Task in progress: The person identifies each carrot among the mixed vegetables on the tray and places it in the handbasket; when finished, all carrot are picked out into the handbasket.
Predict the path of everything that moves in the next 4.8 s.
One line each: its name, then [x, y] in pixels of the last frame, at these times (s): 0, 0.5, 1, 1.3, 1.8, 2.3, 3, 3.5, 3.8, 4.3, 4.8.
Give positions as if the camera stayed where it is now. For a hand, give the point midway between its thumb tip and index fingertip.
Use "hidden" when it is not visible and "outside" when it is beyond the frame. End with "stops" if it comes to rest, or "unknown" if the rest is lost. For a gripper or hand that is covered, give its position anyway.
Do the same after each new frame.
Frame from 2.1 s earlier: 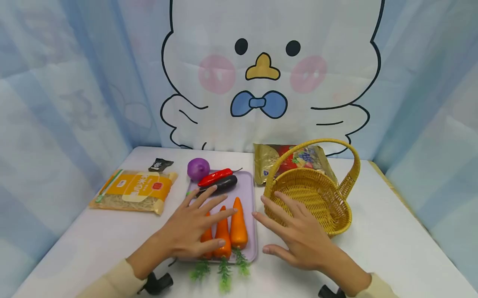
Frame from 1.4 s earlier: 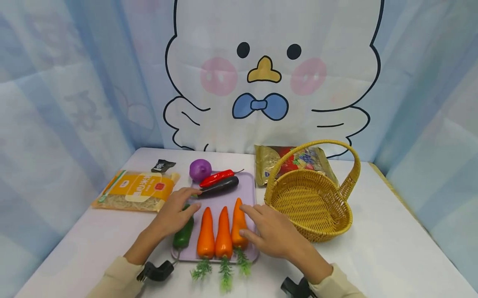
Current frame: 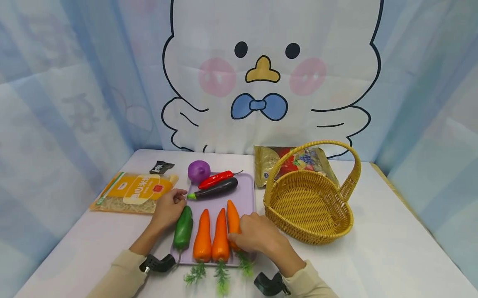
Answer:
orange carrot with green top: [234, 225] [232, 226] [242, 218] [248, 210] [265, 200] [286, 189] [304, 177] [304, 176] [296, 186] [292, 189] [287, 188]
yellow wicker handbasket: [309, 204] [309, 204] [309, 204] [309, 204] [309, 204] [309, 204] [309, 204] [309, 204] [309, 204] [304, 206] [299, 205]
right hand: [239, 239] [240, 238] [248, 218] [256, 209] [277, 197] [303, 180] [328, 167] [320, 167] [312, 170] [307, 176] [304, 178]

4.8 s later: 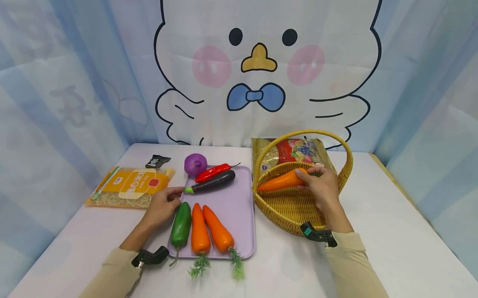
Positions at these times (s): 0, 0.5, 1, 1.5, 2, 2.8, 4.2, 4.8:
orange carrot with green top: [285, 180] [282, 185] [278, 187] stops
right hand: [302, 171] [303, 172] [303, 169] [296, 164] [279, 167] [243, 194] [216, 235] [221, 235]

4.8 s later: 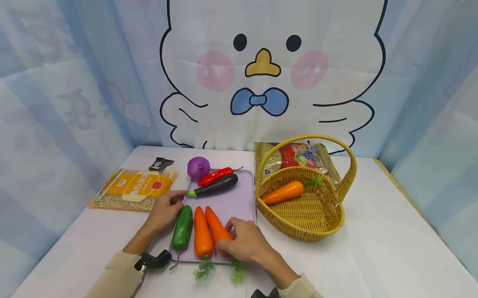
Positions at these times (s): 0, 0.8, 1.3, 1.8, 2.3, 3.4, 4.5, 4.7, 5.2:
orange carrot with green top: [218, 230] [218, 232] [218, 227] [219, 222] [235, 204] [284, 191] [289, 200] [288, 202] [285, 203]
right hand: [223, 239] [228, 244] [231, 238] [237, 215] [257, 190] [303, 175] [305, 191] [306, 194] [302, 197]

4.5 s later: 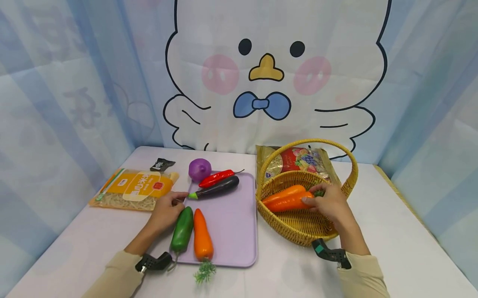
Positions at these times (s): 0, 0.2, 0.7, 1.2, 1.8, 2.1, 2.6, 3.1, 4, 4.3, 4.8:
orange carrot with green top: [202, 236] [202, 236] [202, 236] [202, 236] [202, 236] [202, 236] [202, 236] [202, 236] [203, 232] [207, 229] [214, 219]
right hand: [306, 195] [306, 198] [303, 201] [301, 193] [288, 183] [265, 192] [226, 223] [210, 240] [209, 246] [213, 242] [223, 232]

